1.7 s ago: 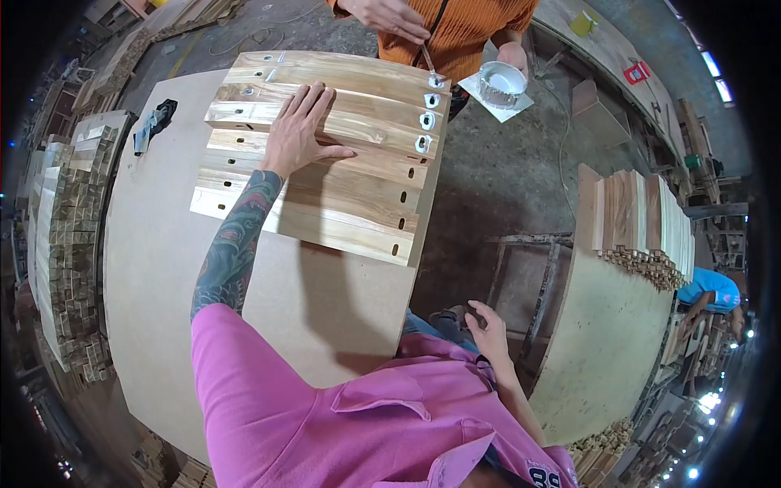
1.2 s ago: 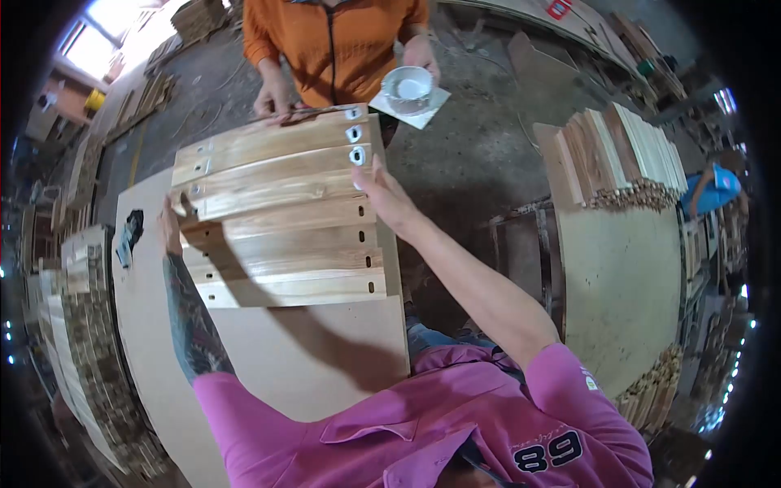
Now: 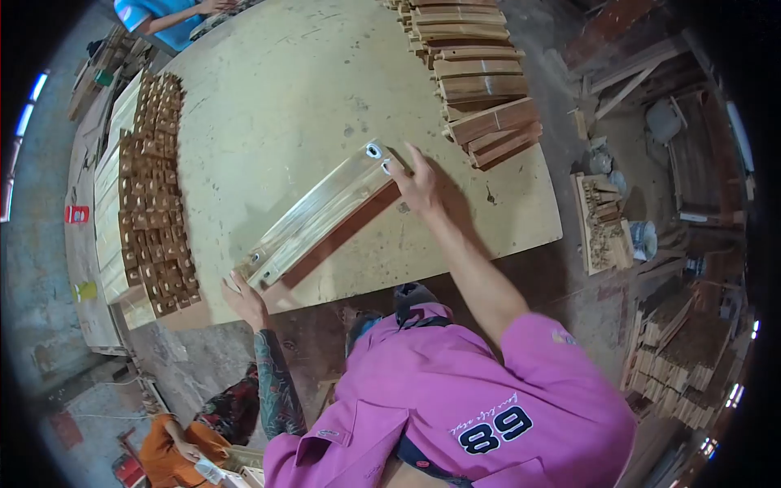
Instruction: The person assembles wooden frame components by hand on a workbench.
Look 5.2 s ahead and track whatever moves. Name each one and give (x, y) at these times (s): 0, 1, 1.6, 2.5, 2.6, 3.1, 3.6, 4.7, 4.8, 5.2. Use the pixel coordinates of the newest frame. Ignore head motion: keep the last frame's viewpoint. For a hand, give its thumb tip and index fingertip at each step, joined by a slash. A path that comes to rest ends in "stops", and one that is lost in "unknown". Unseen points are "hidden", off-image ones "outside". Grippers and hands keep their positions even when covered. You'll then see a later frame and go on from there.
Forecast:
long mortised wooden rail: (323, 224) (287, 220) (245, 196) (231, 260) stops
long mortised wooden rail: (309, 209) (298, 198) (272, 171) (293, 186) stops
flat tenoned wooden crosspiece: (491, 120) (491, 120) (491, 120) (491, 120) (498, 123) (417, 124) (330, 183) (346, 203) stops
left hand: (234, 271)/(233, 272) (212, 261)/(215, 252) (166, 232)/(178, 212) (459, 154)/(468, 119) (461, 144)/(468, 115) (373, 184)/(382, 158) (327, 227)/(318, 199) (137, 301)/(114, 290) (133, 296)/(112, 279) (135, 302)/(120, 284)
right hand: (391, 165)/(407, 147) (338, 171)/(366, 137) (341, 148)/(377, 130) (501, 158)/(505, 160) (504, 159)/(507, 160) (411, 163)/(410, 133) (330, 216)/(326, 197) (402, 233)/(418, 211) (338, 266)/(345, 238) (269, 302)/(270, 276)

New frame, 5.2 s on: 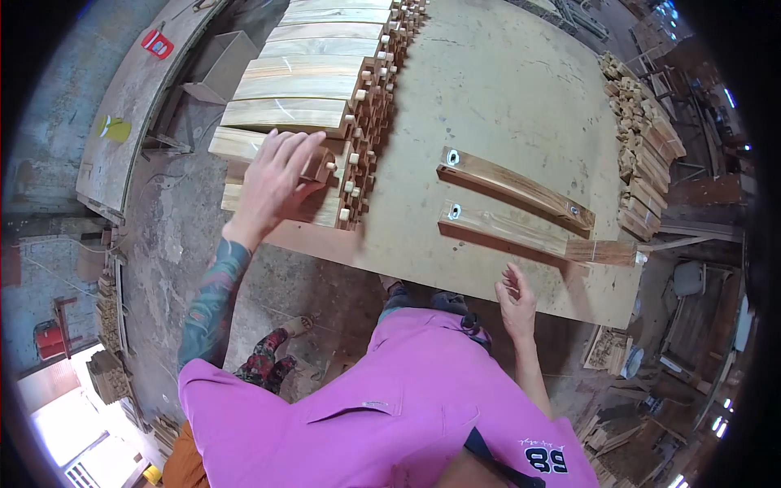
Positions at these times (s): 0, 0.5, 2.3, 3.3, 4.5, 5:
long mortised wooden rail: (517, 189) (517, 189) (517, 189) (553, 157) (612, 236) (659, 260)
flat tenoned wooden crosspiece: (603, 253) (603, 253) (603, 253) (603, 253) hidden (617, 267)
thick tenoned wooden block: (262, 149) (452, 230) (481, 200) (463, 201) stops
left hand: (315, 184)/(328, 142) (468, 225)/(488, 187) (442, 214)/(452, 184) (599, 177)/(593, 157) (553, 134)/(511, 145) (651, 280)/(649, 240)
right hand: (498, 287)/(510, 263) (428, 281)/(441, 228) (477, 203)/(464, 196) (630, 214)/(629, 167) (636, 265)/(657, 231) (623, 263)/(622, 251)

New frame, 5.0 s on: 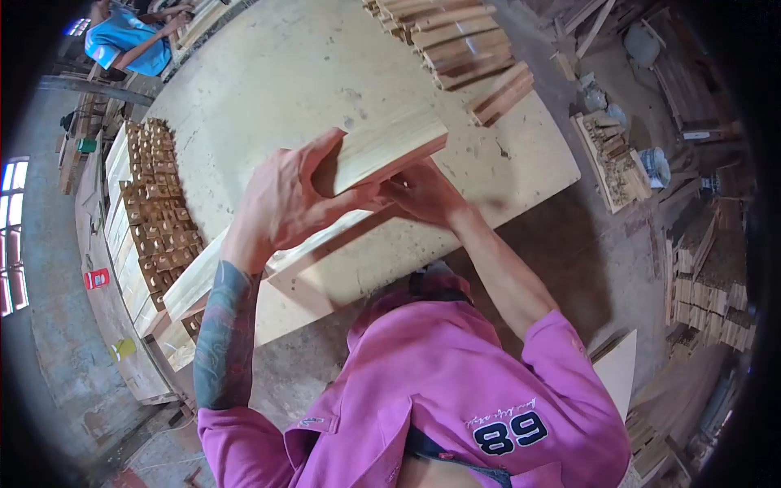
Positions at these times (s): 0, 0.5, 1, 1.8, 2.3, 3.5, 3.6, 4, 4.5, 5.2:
long mortised wooden rail: (339, 235) (339, 235) (325, 235) (222, 47) (222, 47) hidden hidden hidden hidden hidden
long mortised wooden rail: (320, 185) (299, 242) (315, 296) (242, 93) (242, 93) hidden hidden hidden hidden hidden
flat tenoned wooden crosspiece: (388, 190) (377, 240) (377, 240) (377, 240) hidden hidden hidden hidden hidden hidden
thick tenoned wooden block: (233, 280) (233, 280) (249, 292) (186, 111) (186, 111) hidden hidden hidden hidden hidden
long mortised wooden rail: hidden hidden hidden hidden hidden (395, 464) (366, 436) (287, 302) (319, 239) (231, 259)
long mortised wooden rail: hidden hidden hidden hidden hidden (394, 451) (359, 428) (298, 285) (307, 223) (285, 221)
flat tenoned wooden crosspiece: (503, 95) (503, 95) (503, 95) (503, 95) (503, 95) (503, 95) (503, 95) (503, 95) (493, 89) (345, 152)
left hand: (377, 196)/(344, 142) (212, 197)/(205, 147) (262, 352)/(229, 325) (281, 238)/(260, 236) (321, 348)/(305, 349) (417, 454)/(383, 461) (386, 429)/(347, 435) (279, 269)/(261, 287) (280, 219)/(281, 255) (343, 192)/(322, 140)
right hand: (370, 190)/(368, 172) (374, 228)/(368, 173) (383, 280)/(369, 192) (308, 148)/(310, 129) (327, 180)/(320, 172) (351, 318)/(331, 296) (367, 304)/(351, 282) (497, 155)/(500, 134) (493, 78)/(500, 94) (382, 144)/(366, 169)

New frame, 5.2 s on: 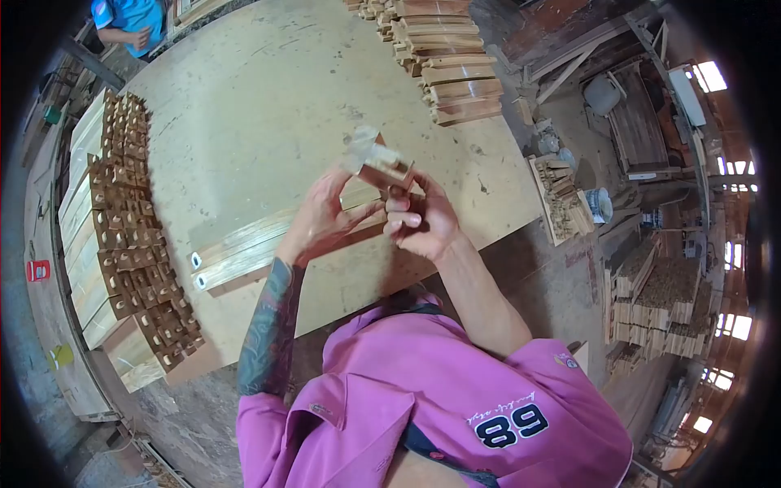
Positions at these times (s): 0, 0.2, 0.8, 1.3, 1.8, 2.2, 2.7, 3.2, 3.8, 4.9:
flat tenoned wooden crosspiece: (384, 168) (360, 184) (389, 186) (398, 174) (336, 180) (330, 184) (339, 172) stops
thick tenoned wooden block: (101, 325) (101, 325) (101, 325) (101, 325) (101, 325) (101, 325) (101, 325) (98, 330) (198, 189) (202, 234)
left hand: (372, 206)/(364, 151) (357, 212)/(355, 173) (299, 217)/(294, 203) (326, 274)/(307, 241) (322, 225)/(293, 187) (325, 216)/(313, 184) (157, 305)/(124, 291) (116, 323)/(93, 308) (100, 237)/(118, 220) (197, 303)/(164, 283)
right hand: (416, 167)/(403, 187) (394, 205)/(386, 226) (383, 215)/(384, 212) (385, 207)/(384, 193) (342, 204)/(334, 190) (338, 204)/(339, 188) (362, 182)/(360, 168) (315, 263)/(316, 248) (193, 239)/(189, 195) (199, 272)/(194, 252)

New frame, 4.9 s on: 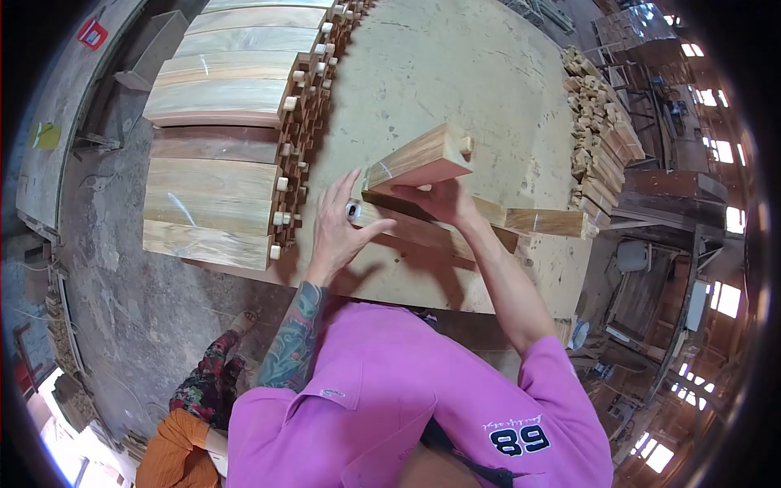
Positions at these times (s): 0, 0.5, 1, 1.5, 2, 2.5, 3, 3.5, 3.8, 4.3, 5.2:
long mortised wooden rail: (427, 239) (427, 239) (425, 233) (444, 249) (512, 165) (500, 171) (572, 206) (578, 210) (601, 228) (504, 231) (466, 30)
flat tenoned wooden crosspiece: (547, 222) (547, 222) (547, 222) (547, 222) (547, 222) (547, 222) (547, 222) (495, 208) (511, 58) stops
thick tenoned wooden block: (417, 160) (413, 168) (395, 174) stops
left hand: (392, 223)/(357, 168) (468, 181)/(417, 136) (395, 244)/(387, 249) (478, 282)/(467, 261) (518, 159)/(466, 112) (495, 95)/(445, 112) (582, 172)/(553, 121) (594, 239)/(593, 207) (623, 218)/(621, 165) (520, 240)/(479, 183) (447, 307)/(429, 294)
right hand: (398, 192)/(399, 168) (405, 185)/(411, 148) (459, 262)/(464, 237) (496, 305)/(491, 251) (561, 225)/(568, 184) (564, 226)/(569, 187) (614, 249)/(642, 230) (579, 232)/(577, 218) (592, 260)/(588, 248) (589, 276)/(597, 222) (491, 151)/(520, 136)

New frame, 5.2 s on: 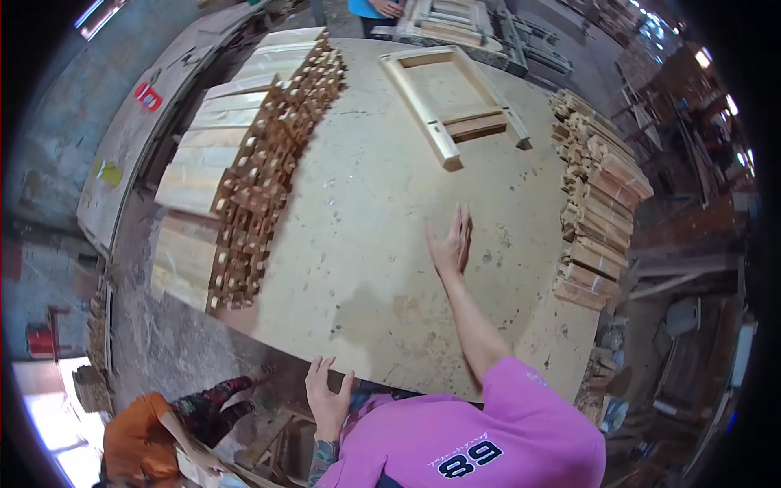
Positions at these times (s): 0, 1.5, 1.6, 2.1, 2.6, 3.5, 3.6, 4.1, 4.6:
left hand: (351, 376)/(331, 360) outside outside (481, 452)/(477, 448) (616, 401)/(614, 399) (657, 226)/(652, 223) (650, 213)/(646, 211) (622, 151)/(618, 152) (552, 160)/(545, 158)
right hand: (433, 225)/(464, 203) (371, 404)/(372, 379) (374, 406)/(376, 380) (503, 448)/(503, 445) (606, 401)/(605, 398) (640, 270)/(639, 273) (639, 249)/(637, 251) (639, 189)/(638, 192) (602, 180)/(601, 177)

